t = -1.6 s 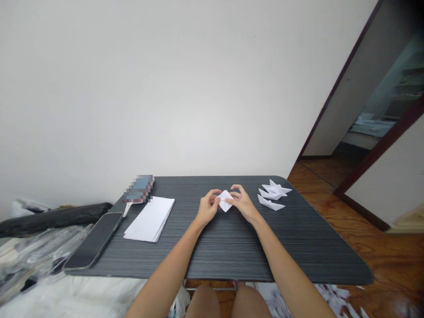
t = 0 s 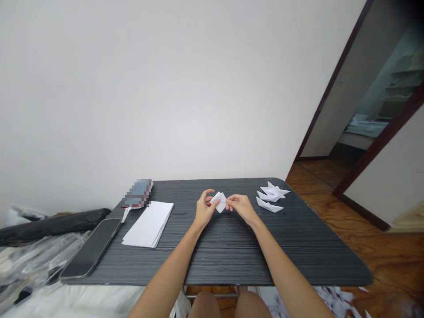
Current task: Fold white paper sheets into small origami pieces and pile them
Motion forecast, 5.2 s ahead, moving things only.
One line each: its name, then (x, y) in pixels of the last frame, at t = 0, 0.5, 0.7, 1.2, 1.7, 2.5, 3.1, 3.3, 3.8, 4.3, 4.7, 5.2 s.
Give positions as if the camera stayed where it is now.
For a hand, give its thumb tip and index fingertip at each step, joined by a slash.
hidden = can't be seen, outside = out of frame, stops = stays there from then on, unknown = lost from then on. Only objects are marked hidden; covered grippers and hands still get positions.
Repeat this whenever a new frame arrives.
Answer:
left hand: (219, 201)/(216, 192) (218, 200)/(219, 193) (215, 199)/(218, 194) (219, 202)/(221, 205) (217, 201)/(222, 197) (219, 205)/(221, 205) (219, 206)/(219, 211) (219, 203)/(221, 209) (217, 200)/(219, 203) (223, 207)/(223, 197) (221, 205)/(221, 194) (218, 204)/(220, 192)
right hand: (225, 200)/(227, 203) (227, 200)/(226, 200) (228, 203)/(222, 200) (226, 201)/(224, 204) (229, 202)/(222, 198) (226, 203)/(224, 201) (222, 201)/(224, 204) (224, 199)/(227, 202) (227, 198)/(227, 200) (222, 203)/(220, 197) (223, 204)/(217, 198) (226, 205)/(219, 205)

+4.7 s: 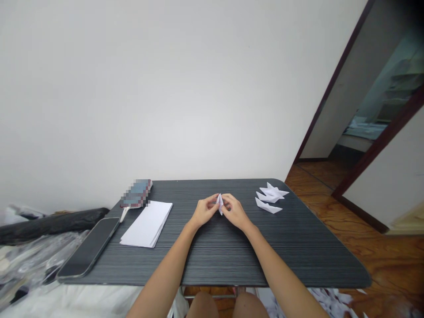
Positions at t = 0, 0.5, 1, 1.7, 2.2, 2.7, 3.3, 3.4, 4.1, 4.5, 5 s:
white origami paper boat: (221, 204) (219, 203) (218, 200) (215, 212) (220, 199) (221, 202) (223, 205) (221, 202) (220, 204) (218, 207) (219, 208)
left hand: (220, 205)/(220, 195) (217, 204)/(219, 193) (219, 208)/(222, 204) (214, 204)/(217, 204) (220, 206)/(222, 199) (221, 202)/(220, 204) (221, 205)/(225, 202) (218, 202)/(222, 203) (224, 208)/(223, 207) (221, 206)/(223, 204) (221, 209)/(222, 202)
right hand: (222, 205)/(216, 199) (225, 205)/(218, 205) (223, 209)/(218, 209) (217, 218)/(214, 218) (222, 206)/(221, 207) (222, 203)/(223, 194) (225, 200)/(223, 201) (224, 200)/(220, 202) stops

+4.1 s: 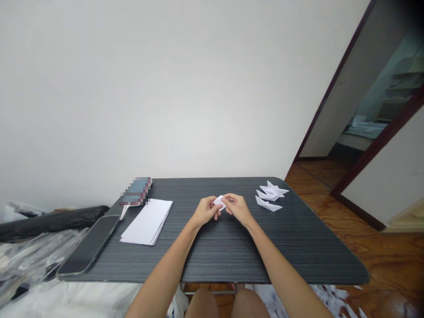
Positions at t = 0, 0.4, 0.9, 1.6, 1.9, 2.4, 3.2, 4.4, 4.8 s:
left hand: (224, 206)/(223, 206) (221, 204)/(223, 202) (221, 207)/(222, 200) (219, 206)/(220, 203) (220, 207)/(222, 203) (218, 204)/(220, 201) (213, 200)/(220, 200) (218, 203)/(219, 203) (221, 210)/(222, 201)
right hand: (223, 199)/(222, 201) (221, 200)/(219, 203) (222, 200)/(220, 203) (223, 201)/(219, 203) (221, 203)/(218, 201) (222, 202)/(219, 201) (220, 210)/(220, 207) (223, 206)/(224, 207) (226, 203)/(224, 202)

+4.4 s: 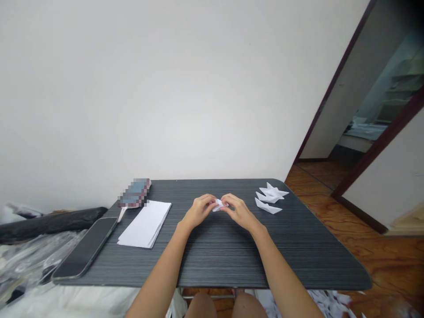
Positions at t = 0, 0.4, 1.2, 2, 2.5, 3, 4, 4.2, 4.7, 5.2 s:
white origami paper boat: (218, 205) (218, 204) (220, 201) (218, 206) (217, 208) (216, 207) (218, 205) (218, 205) (228, 209) (262, 210)
left hand: (217, 205)/(218, 205) (220, 213)/(221, 203) (218, 207)/(220, 203) (217, 205)/(218, 198) (214, 202)/(218, 198) (219, 210)/(217, 193) (210, 201)/(212, 205) (211, 202)/(212, 205) (201, 197)/(204, 200) (182, 208)/(185, 210)
right hand: (222, 209)/(223, 209) (225, 205)/(223, 204) (223, 206)/(222, 204) (221, 206)/(222, 203) (221, 203)/(218, 205) (217, 209)/(217, 207) (223, 206)/(216, 203) (222, 208)/(216, 203) (236, 212)/(231, 205) (268, 217)/(264, 212)

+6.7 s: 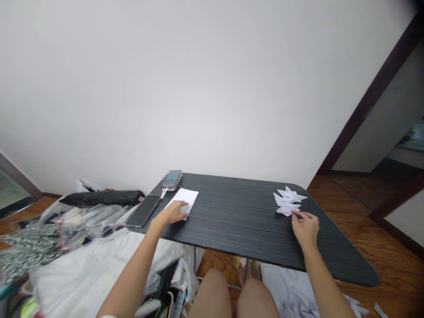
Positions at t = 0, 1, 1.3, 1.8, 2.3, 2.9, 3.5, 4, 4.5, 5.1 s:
white paper sheet: (185, 200) (229, 197) (232, 194) (233, 194) (235, 201) (236, 203) (239, 203) (240, 198) (238, 194) (233, 190)
left hand: (188, 215)/(190, 204) (228, 200)/(226, 202) (233, 187)/(234, 189) (230, 189)/(230, 189) (237, 188)/(239, 191) (239, 190)/(240, 193) (239, 189)/(238, 195) (235, 186)/(236, 190) (232, 183)/(233, 188) (225, 181)/(226, 184)
right hand: (295, 216)/(292, 212) (241, 211)/(239, 196) (238, 199)/(237, 200) (244, 193)/(240, 193) (243, 194)/(242, 193) (244, 193)/(245, 195) (244, 192)/(245, 191) (248, 189)/(247, 191) (246, 190)/(242, 195) (240, 196)/(239, 198)

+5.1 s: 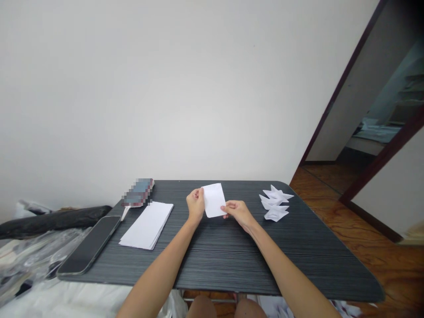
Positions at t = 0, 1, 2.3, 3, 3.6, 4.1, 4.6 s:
white paper sheet: (214, 200) (219, 207) (228, 205) (229, 203) (230, 203) (227, 225) (216, 224)
left hand: (203, 189)/(205, 192) (211, 195)/(212, 199) (217, 196)/(220, 198) (221, 198)/(223, 205) (224, 203)/(225, 209) (223, 218)/(219, 225) (218, 213)/(221, 217)
right hand: (222, 207)/(221, 209) (230, 201)/(228, 205) (234, 202)/(229, 197) (238, 202)/(231, 202) (241, 201)/(235, 205) (228, 212)/(225, 213) (226, 216)/(226, 217)

